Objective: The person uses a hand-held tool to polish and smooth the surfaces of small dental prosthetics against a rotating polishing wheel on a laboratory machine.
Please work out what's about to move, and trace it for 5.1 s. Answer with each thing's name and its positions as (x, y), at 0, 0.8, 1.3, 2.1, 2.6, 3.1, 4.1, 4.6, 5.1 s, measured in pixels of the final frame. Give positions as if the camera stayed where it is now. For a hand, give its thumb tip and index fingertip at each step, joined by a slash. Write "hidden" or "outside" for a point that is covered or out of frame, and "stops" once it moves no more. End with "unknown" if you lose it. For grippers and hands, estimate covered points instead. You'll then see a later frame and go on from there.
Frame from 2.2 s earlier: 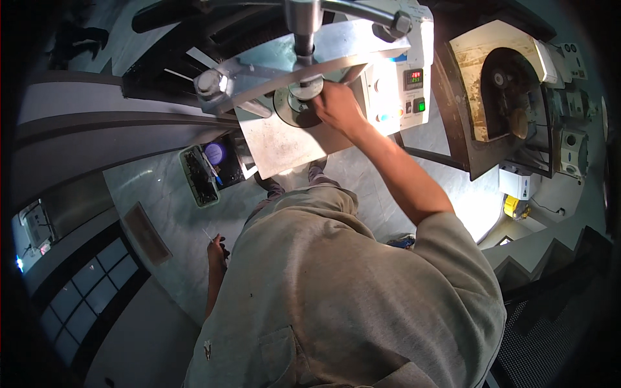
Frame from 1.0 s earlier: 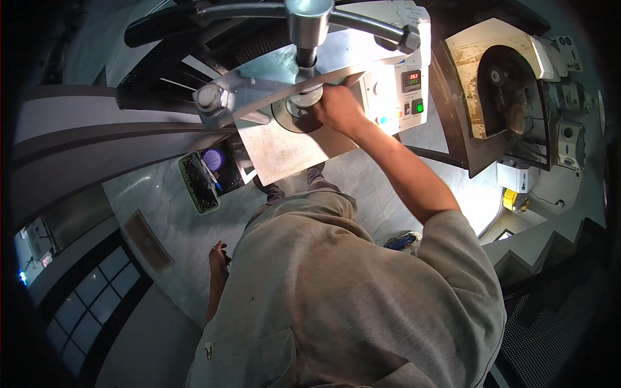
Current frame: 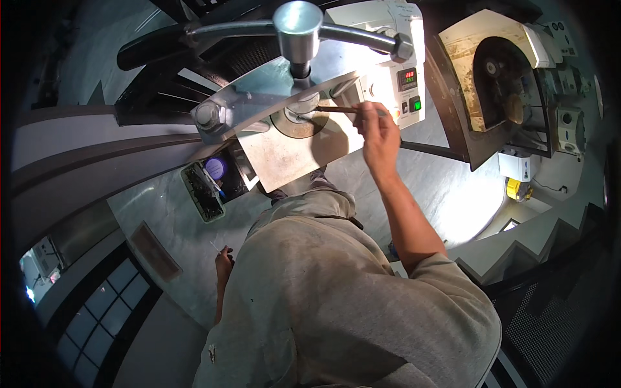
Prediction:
brown-handled metal spatula knife: (338, 110) (269, 152) (189, 184) (212, 191) (215, 195) (219, 195) (220, 196) stops
thin steel scalpel: (219, 250) (211, 220) (202, 174) (215, 170) (220, 163) (222, 163) (226, 174) (230, 171) (230, 170)
left hand: (225, 244)/(231, 247) (225, 192)/(206, 174) (198, 196)/(216, 195) (213, 199)/(222, 214) (216, 202)/(222, 217) (215, 201)/(226, 217) (224, 200)/(231, 209) stops
right hand: (366, 103)/(355, 104) (313, 149)/(297, 151) (219, 176)/(212, 176) (228, 172)/(225, 162) (231, 166)/(231, 157) (231, 167)/(236, 161) (236, 175)/(238, 167) (241, 173)/(245, 165) (240, 171)/(246, 164)

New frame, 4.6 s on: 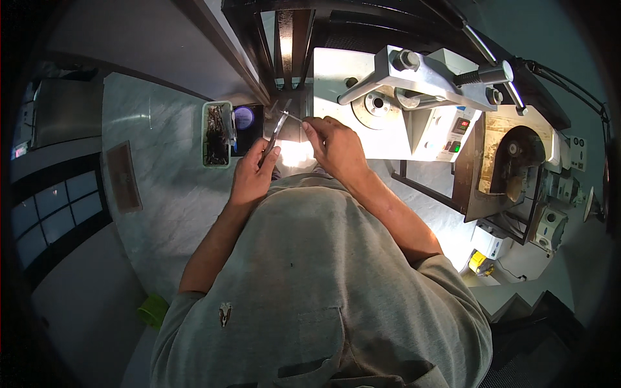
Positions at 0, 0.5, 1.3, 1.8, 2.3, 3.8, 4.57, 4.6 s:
brown-handled metal spatula knife: (272, 142) (272, 141) (274, 135) (273, 137) (269, 143) (334, 146) (406, 113) (407, 113)
thin steel scalpel: (297, 118) (299, 117) (298, 115) (296, 119) (295, 122) (293, 160) (234, 150) (234, 151)
left hand: (278, 148)/(275, 153) (278, 146)/(275, 156) (269, 140)/(275, 158) (269, 141)/(276, 158) (262, 139)/(278, 161) (293, 128)/(313, 126) (233, 147)/(236, 152) (234, 147)/(237, 152)
right hand: (310, 125)/(312, 121) (312, 122)/(315, 121) (312, 123)/(313, 118) (310, 126)/(313, 122) (306, 126)/(308, 125) (326, 146)/(321, 136) (409, 115)/(409, 110) (409, 114)/(408, 110)

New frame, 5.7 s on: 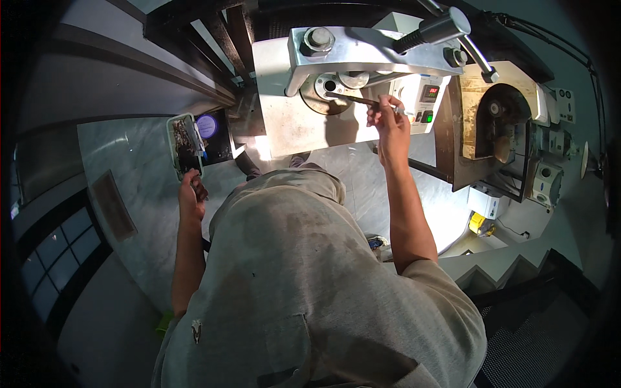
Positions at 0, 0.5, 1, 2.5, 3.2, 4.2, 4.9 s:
brown-handled metal spatula knife: (362, 100) hidden hidden hidden hidden (345, 92) (341, 93)
thin steel scalpel: (200, 168) (191, 180) (192, 183) (201, 172) (187, 179) (183, 183) (183, 177)
left hand: (194, 169)/(196, 169) (192, 175)/(192, 175) (194, 176)/(192, 182) (200, 168)/(199, 170) (195, 173)/(194, 176) stops
right hand: (388, 98)/(378, 105) (343, 81)/(341, 78) (331, 79)/(332, 77) (349, 79)/(346, 81) (332, 90)/(331, 83) (371, 81)/(362, 83) (336, 85)/(340, 79)

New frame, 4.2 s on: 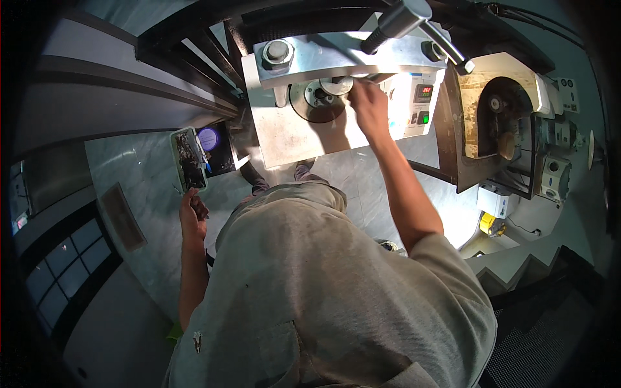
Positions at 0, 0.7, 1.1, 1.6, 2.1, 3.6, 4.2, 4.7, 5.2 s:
thin steel scalpel: (184, 195) (184, 189) (186, 183) (177, 166) (176, 161) (180, 197) stops
left hand: (192, 187)/(195, 191) (193, 184)/(193, 189) (198, 176)/(198, 180) (189, 163)/(192, 166) (186, 158)/(190, 162) (189, 190)/(192, 194) stops
right hand: (360, 84)/(352, 87) (326, 91)/(331, 85) (342, 91)/(342, 90) (347, 95)/(335, 96) (328, 90)/(332, 88) (333, 90)/(334, 83) (326, 90)/(329, 87) (328, 89)/(329, 85) (332, 90)/(329, 87)

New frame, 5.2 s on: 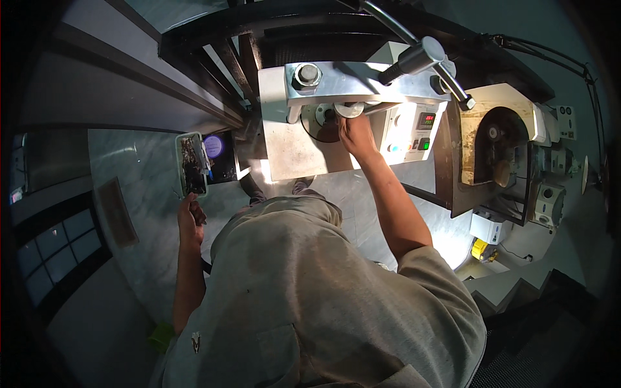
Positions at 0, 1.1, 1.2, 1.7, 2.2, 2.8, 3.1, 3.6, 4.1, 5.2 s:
brown-handled metal spatula knife: hidden hidden hidden (355, 127) hidden hidden hidden hidden (339, 124) hidden
right hand: (341, 112)/(339, 110) (330, 118)/(333, 111) (331, 116)/(332, 111) (384, 119)/(371, 131) (338, 113)/(341, 106) (343, 110)/(348, 108) (332, 111)/(344, 106) (338, 114)/(345, 107) (358, 112)/(354, 108) (331, 119)/(331, 110)

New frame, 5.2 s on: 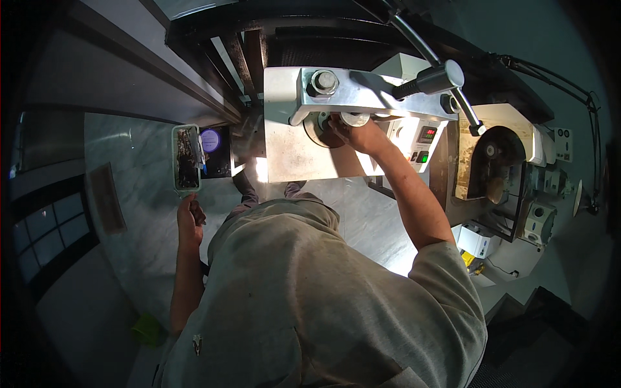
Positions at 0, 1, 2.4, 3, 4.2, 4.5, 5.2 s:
right hand: (334, 124)/(333, 114) (334, 125)/(331, 113) (334, 117)/(339, 112) (353, 117)/(359, 115) (349, 121)/(352, 117) (332, 116)/(337, 110) (350, 118)/(348, 117)

